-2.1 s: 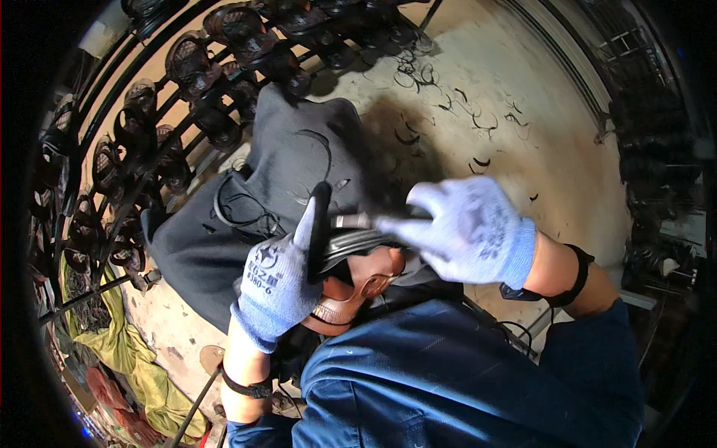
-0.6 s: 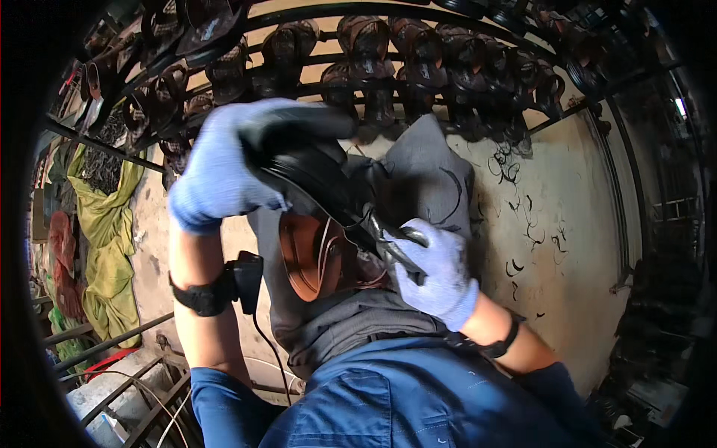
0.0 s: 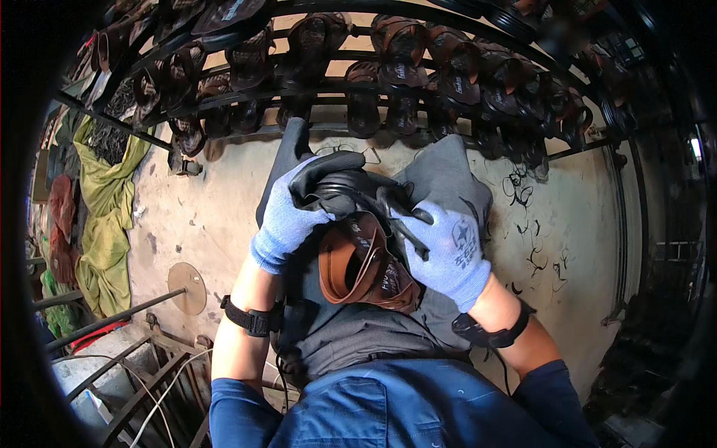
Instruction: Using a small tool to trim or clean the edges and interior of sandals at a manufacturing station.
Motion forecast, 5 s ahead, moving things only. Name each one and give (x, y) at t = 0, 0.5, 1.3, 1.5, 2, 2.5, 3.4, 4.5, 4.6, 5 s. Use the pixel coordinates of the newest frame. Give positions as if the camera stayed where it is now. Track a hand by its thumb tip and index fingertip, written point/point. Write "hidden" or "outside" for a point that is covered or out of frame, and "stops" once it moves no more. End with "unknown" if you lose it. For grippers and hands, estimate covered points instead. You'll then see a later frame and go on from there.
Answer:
black-handled trimming scissors: (399, 218) (370, 181) (509, 317) (499, 323) (512, 308) (507, 302) (437, 299) (511, 327) (504, 341) (436, 309)
brown sandal with black sole: (364, 244) (361, 247) (467, 294) (458, 300) (449, 306) (447, 320) (416, 317) (415, 323) stops
left hand: (359, 210)/(354, 159) (355, 207)/(349, 160) (508, 282)/(517, 273) (488, 291)/(505, 271) (480, 297)/(500, 271) (493, 320)/(510, 280) (382, 289)/(394, 251) (361, 300)/(363, 265) (360, 299)/(365, 264) (363, 307)/(370, 266)
right hand: (411, 240)/(396, 214) (403, 200)/(392, 186) (501, 325)/(509, 311) (491, 333)/(499, 319) (517, 324)/(515, 303) (520, 321)/(507, 304) (455, 324)/(446, 304) (522, 342)/(511, 321) (514, 357)/(508, 345) (455, 330)/(451, 318)

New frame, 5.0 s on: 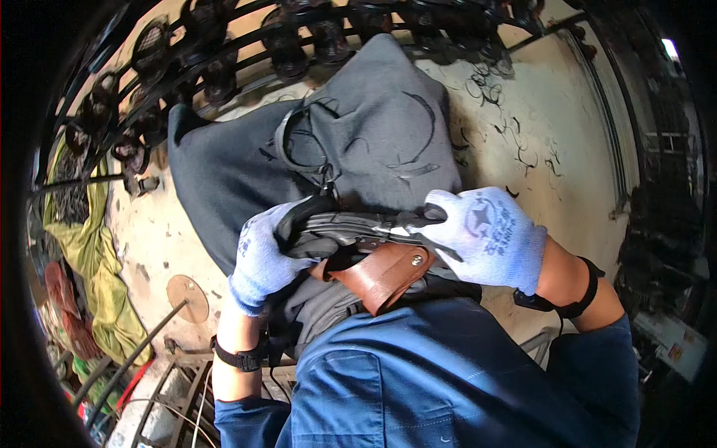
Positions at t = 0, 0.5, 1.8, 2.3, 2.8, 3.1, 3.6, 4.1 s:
black-handled trimming scissors: (406, 230) (438, 227) (432, 232) (459, 233) (478, 214) (437, 72) outside (433, 175)
brown sandal with black sole: (383, 252) (384, 250) (384, 255) (386, 254) (393, 233) (291, 39) outside outside
left hand: (322, 252)/(315, 203) (329, 250)/(317, 203) (328, 253)/(278, 174) (331, 251)/(283, 178) (325, 216)/(282, 141) (271, 111)/(189, 60) outside (219, 34)/(256, 24)
right hand: (436, 249)/(427, 235) (460, 239)/(452, 225) (454, 249)/(451, 234) (477, 254)/(467, 236) (467, 243)/(459, 208) (408, 94)/(391, 85) outside (471, 201)/(432, 187)

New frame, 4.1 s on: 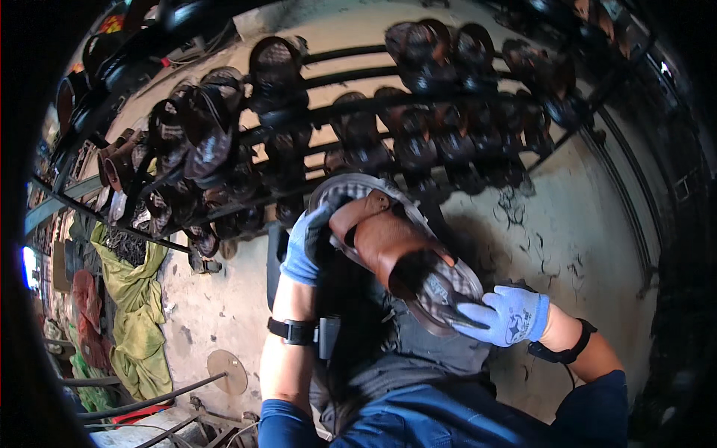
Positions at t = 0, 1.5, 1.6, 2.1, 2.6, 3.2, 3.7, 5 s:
black-handled trimming scissors: (454, 312) (398, 323) (384, 313) (388, 294) (401, 293) (486, 306) (525, 292) (518, 352)
brown sandal with black sole: (394, 249) (347, 333) (348, 332) (348, 325) (369, 333) (423, 339) (447, 343) (457, 360)
left hand: (315, 193)/(339, 187) (309, 307)/(298, 284) (310, 310)/(300, 285) (320, 306)/(312, 273) (357, 312)/(354, 273) (433, 326)/(426, 279) (447, 324)/(419, 254) (435, 358)/(453, 296)
right hand: (478, 327)/(452, 320) (407, 335)/(389, 317) (398, 328)/(378, 309) (412, 310)/(384, 295) (436, 307)/(404, 293) (514, 325)/(486, 311) (547, 311)/(527, 294) (530, 374)/(523, 362)

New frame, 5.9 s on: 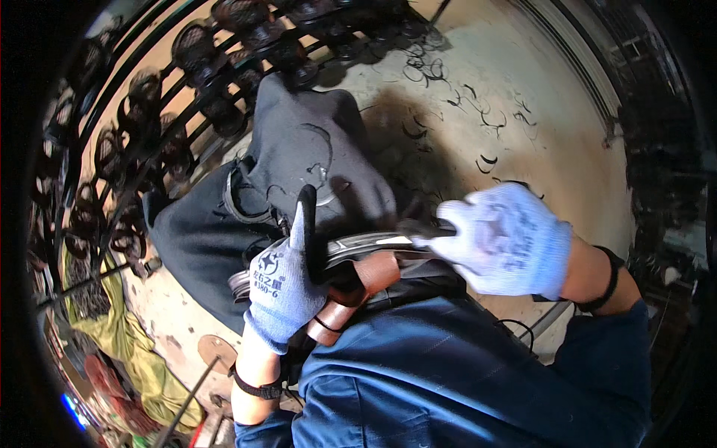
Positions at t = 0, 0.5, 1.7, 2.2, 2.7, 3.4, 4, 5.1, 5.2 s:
black-handled trimming scissors: (417, 235) (391, 235) (258, 227) (229, 200) (188, 201) (162, 228) (452, 224) (421, 197) (422, 198)
brown sandal with black sole: (342, 276) (331, 279) (209, 265) (233, 245) (233, 248) (232, 250) (344, 236) (339, 245) (338, 245)
left hand: (335, 269)/(301, 185) (333, 271)/(291, 197) (190, 254)/(158, 186) (193, 234)/(176, 206) (200, 231)/(180, 201) (196, 229)/(177, 200) (375, 194)/(379, 181) (378, 216)/(383, 182) (379, 216)/(383, 182)
right hand: (454, 253)/(437, 243) (437, 255)/(411, 244) (276, 244)/(243, 226) (254, 210)/(221, 204) (209, 193)/(193, 197) (172, 203)/(169, 204) (455, 233)/(447, 215) (444, 209)/(420, 197) (448, 210)/(425, 200)

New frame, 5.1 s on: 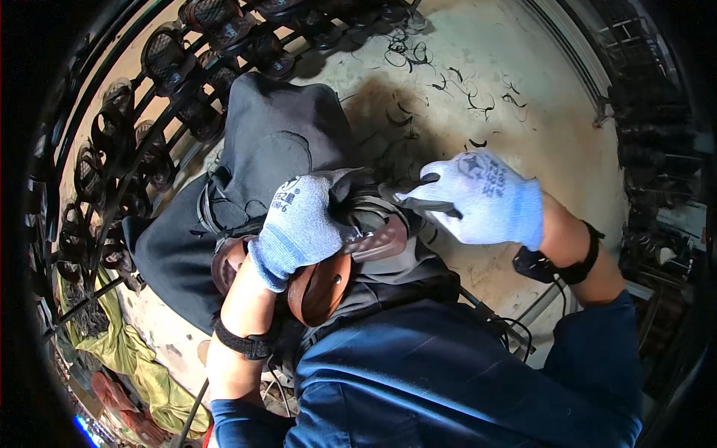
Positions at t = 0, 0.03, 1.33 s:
black-handled trimming scissors: (408, 199) (408, 201) (299, 164)
brown sandal with black sole: (323, 255) (321, 256) (301, 298)
left hand: (362, 223)/(365, 184) (363, 223)/(365, 184) (270, 318)/(200, 256)
right hand: (433, 212)/(407, 200) (437, 213)/(412, 203) (310, 188)/(274, 164)

